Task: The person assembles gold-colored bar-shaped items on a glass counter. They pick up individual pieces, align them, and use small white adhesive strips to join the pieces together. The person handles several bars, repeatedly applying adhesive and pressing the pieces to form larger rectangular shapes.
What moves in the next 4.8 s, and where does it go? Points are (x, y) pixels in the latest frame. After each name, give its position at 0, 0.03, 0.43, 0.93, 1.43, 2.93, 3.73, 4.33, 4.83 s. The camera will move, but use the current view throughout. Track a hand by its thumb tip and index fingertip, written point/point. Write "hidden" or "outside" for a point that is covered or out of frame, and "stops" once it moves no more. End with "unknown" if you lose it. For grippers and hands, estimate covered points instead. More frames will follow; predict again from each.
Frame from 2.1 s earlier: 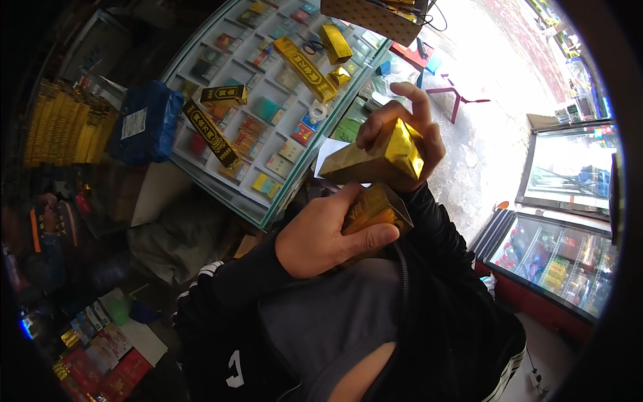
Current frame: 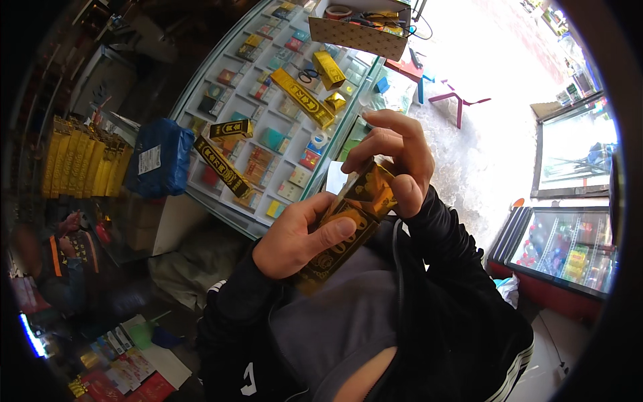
long gold paper bar: (374, 184) (373, 183) (359, 183) (357, 183) (358, 183) (258, 130) (271, 105) (289, 92) (259, 130)
short gold paper bar: (334, 244) (333, 243) (323, 241) (324, 235) (325, 235) (296, 182) (293, 166) (281, 170) (255, 175)
left hand: (349, 221)/(355, 213) (347, 219)/(354, 210) (341, 225)/(345, 197) (359, 242)/(340, 195) (359, 242)/(343, 195) (321, 195)/(279, 163) (315, 176)/(285, 143) (293, 181)/(280, 159) (270, 160)/(266, 142)
right hand: (396, 177)/(368, 113) (393, 175)/(365, 112) (378, 177)/(348, 110) (370, 183)/(348, 118) (372, 186)/(345, 120) (317, 148)/(296, 100) (302, 166)/(319, 90) (323, 126)/(330, 94) (326, 126)/(310, 112)

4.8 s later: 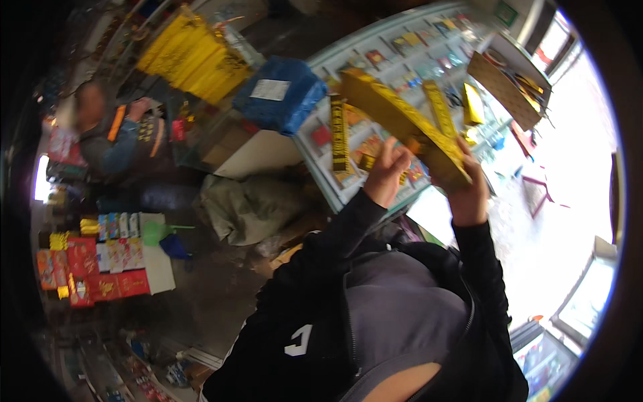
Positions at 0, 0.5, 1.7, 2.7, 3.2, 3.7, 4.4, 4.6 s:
long gold paper bar: (407, 126) (344, 156) (358, 176) (433, 145) (436, 150) stops
small clear adhesive strip: hidden hidden (459, 162) (470, 198) (452, 207) (450, 206) (436, 210) (438, 209)
left hand: (405, 157)/(401, 138) (407, 170)/(389, 131) (408, 185)/(396, 142) (417, 146)/(435, 146) (422, 145)/(446, 159) (421, 144)/(449, 164) (416, 141)/(443, 157) (415, 140)/(447, 161)
right hand: (467, 159)/(454, 137) (437, 181)/(473, 136) (472, 166)/(464, 152) (467, 206)/(513, 179) (437, 232)/(500, 192) (436, 230)/(499, 192) (430, 232)/(483, 187) (435, 228)/(477, 188)

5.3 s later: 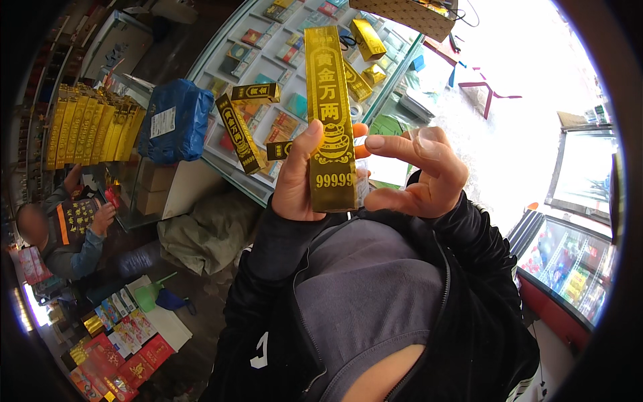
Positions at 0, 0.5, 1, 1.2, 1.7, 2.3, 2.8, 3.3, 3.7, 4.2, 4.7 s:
long gold paper bar: (329, 116) (331, 116) (331, 118) (329, 118) (321, 120) (210, 153) (202, 169) (203, 155) (191, 168) (211, 157) (221, 152)
short gold paper bar: (282, 151) (282, 151) (282, 151) (282, 151) (282, 151) (282, 151) (282, 151) (268, 154) (258, 156) (291, 162) (290, 165)
small clear adhesive strip: (360, 181) (361, 181) (360, 182) (359, 183) (346, 187) hidden hidden hidden hidden hidden hidden
small clear adhesive strip: (418, 139) (410, 146) (406, 162) (403, 162) (367, 180) hidden hidden hidden hidden hidden hidden
left hand: (302, 115)/(346, 118) (306, 120)/(355, 125) (304, 122)/(354, 124) (304, 123)/(352, 124) (293, 126)/(336, 120) (191, 170)/(218, 141) (196, 187)/(210, 164) (195, 174)/(212, 154) (188, 187)/(202, 167) (206, 177)/(222, 158) (213, 172)/(235, 152)
right hand: (365, 203)/(376, 142) (366, 204)/(386, 149) (368, 210)/(394, 150) (366, 207)/(387, 154) (367, 222)/(358, 177) (333, 115)/(339, 79) (306, 163)/(308, 119) (294, 146)/(297, 112) (285, 150)/(280, 122) (296, 146)/(303, 113) (327, 160)/(290, 154)

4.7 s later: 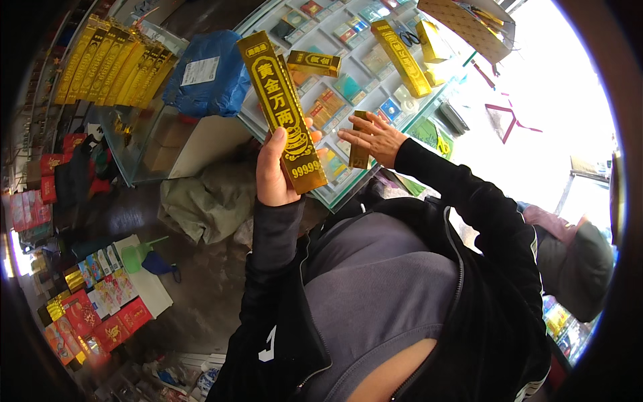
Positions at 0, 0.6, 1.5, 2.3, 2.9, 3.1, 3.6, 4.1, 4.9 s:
long gold paper bar: (281, 111) (286, 109) (335, 101) (341, 92) (362, 92) (364, 94) (362, 98) stops
short gold paper bar: (360, 141) (401, 153) (437, 178) (461, 183) (458, 179) (454, 182) (452, 191) (447, 190) (436, 168)
left hand: (270, 129)/(294, 115) (271, 130)/(298, 112) (319, 121)/(340, 110) (322, 122)/(340, 107) (351, 124)/(356, 102) (353, 124)/(358, 102) (353, 124)/(354, 102) (353, 122)/(353, 106) (381, 145)/(354, 96)
right hand: (371, 146)/(338, 132) (396, 172)/(390, 101) (412, 199)/(405, 126) (424, 171)/(422, 120) (420, 169)/(421, 116) (419, 172)/(423, 125) (419, 173)/(418, 123) (422, 172)/(417, 125) (412, 142)/(400, 128)

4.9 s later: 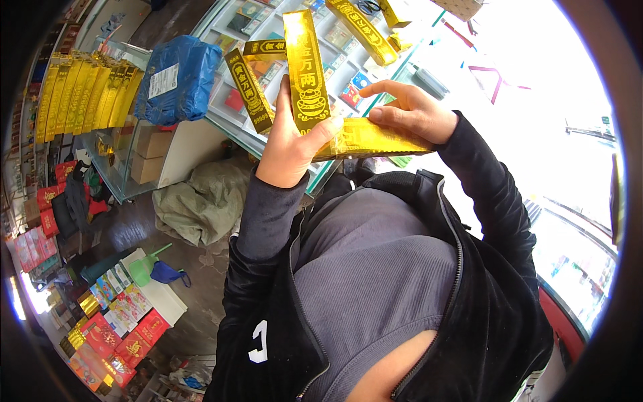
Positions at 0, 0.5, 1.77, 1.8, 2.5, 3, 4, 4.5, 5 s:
long gold paper bar: (307, 80) (308, 74) (309, 64) (309, 63) (312, 65) (316, 64) (325, 80) (311, 87) (315, 104)
short gold paper bar: (382, 138) (379, 134) (375, 128) (375, 128) (381, 130) (383, 126) (394, 129) (400, 152) (396, 150)
left hand: (336, 122)/(305, 76) (337, 121)/(306, 69) (334, 108)/(292, 61) (334, 108)/(292, 61) (345, 129)/(294, 65) (339, 127)/(304, 57) (324, 145)/(347, 85) (344, 154)/(358, 131) (343, 156)/(353, 120)
right hand: (372, 113)/(363, 99) (370, 111)/(363, 95) (368, 107)/(364, 89) (368, 108)/(364, 89) (373, 109)/(368, 89) (376, 103)/(367, 85) (385, 92)/(366, 102) (385, 107)/(362, 117) (378, 107)/(361, 120)

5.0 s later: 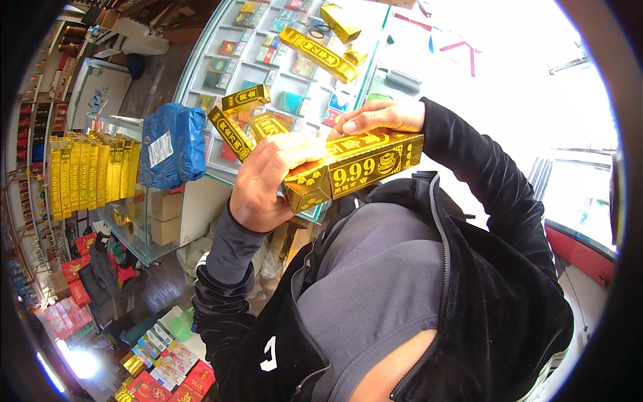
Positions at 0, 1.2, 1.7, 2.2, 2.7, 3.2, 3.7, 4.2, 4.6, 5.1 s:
long gold paper bar: (281, 146) (268, 153) (280, 153) (282, 156) (259, 148) (229, 137) (222, 140) (220, 144) stops
short gold paper bar: (373, 161) (341, 117) (350, 117) (354, 118) (313, 98) (299, 72) (304, 85) (303, 89) (306, 91) (310, 92)
left hand: (321, 183)/(315, 151) (313, 165)/(276, 126) (324, 167)/(287, 126) (328, 172)/(289, 130) (304, 144)/(258, 119) (297, 125)/(253, 119) (294, 140)/(266, 132) (290, 144)/(270, 135) unknown
right hand: (342, 128)/(335, 144) (396, 130)/(375, 44) (384, 130)/(378, 48) (386, 132)/(386, 44) (450, 74)/(432, 18) (326, 146)/(331, 152) (312, 162)/(315, 161) (308, 162)/(314, 164) (313, 157)/(319, 159) (317, 155)/(323, 157)

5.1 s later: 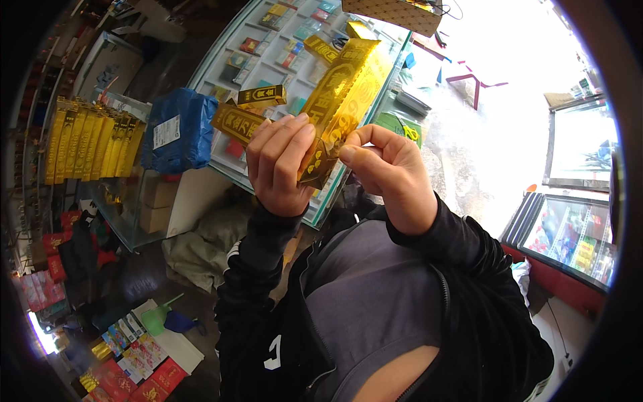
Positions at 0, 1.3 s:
long gold paper bar: (251, 129) (297, 146)
left hand: (324, 144)/(308, 128) (330, 142)/(295, 115)
right hand: (346, 150)/(350, 154) (365, 154)/(371, 141)

